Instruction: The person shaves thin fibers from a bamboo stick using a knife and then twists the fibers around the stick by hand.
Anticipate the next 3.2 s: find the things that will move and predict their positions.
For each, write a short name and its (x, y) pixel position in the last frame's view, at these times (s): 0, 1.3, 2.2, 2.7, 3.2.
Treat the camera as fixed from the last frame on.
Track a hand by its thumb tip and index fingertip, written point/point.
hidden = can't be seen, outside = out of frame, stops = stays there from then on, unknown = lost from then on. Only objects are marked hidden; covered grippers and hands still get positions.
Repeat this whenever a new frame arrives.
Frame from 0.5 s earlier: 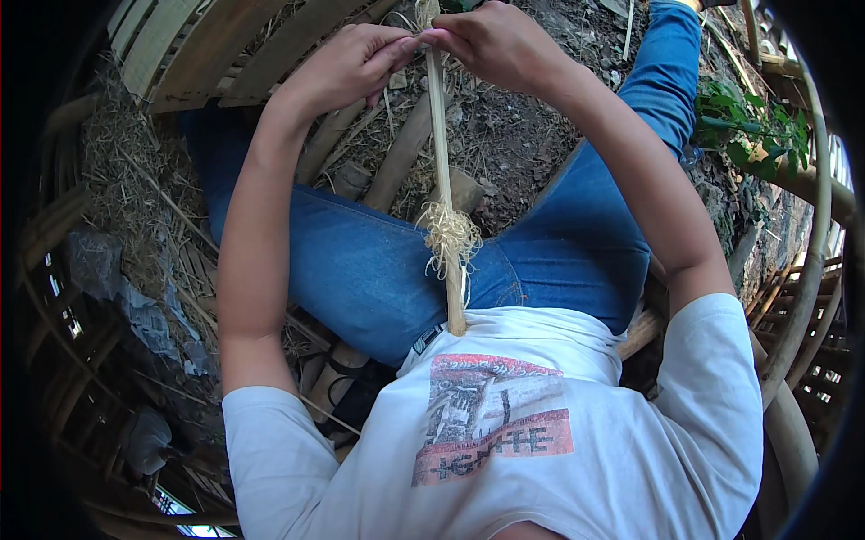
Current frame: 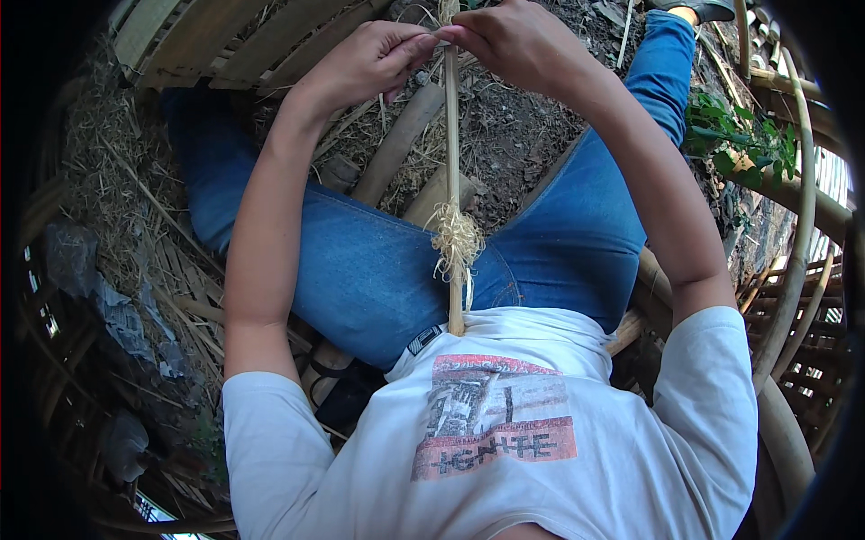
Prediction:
small knife: (442, 35) (453, 82) (462, 145) (461, 155) (460, 202)
left hand: (436, 38)/(435, 58) (450, 90)/(448, 110) (455, 149)/(454, 156) (452, 160)/(454, 160) (455, 208)/(445, 211)
right hand: (452, 29)/(476, 38) (460, 85)/(475, 82) (465, 148)/(490, 146) (466, 160)/(494, 159) (466, 203)/(491, 202)

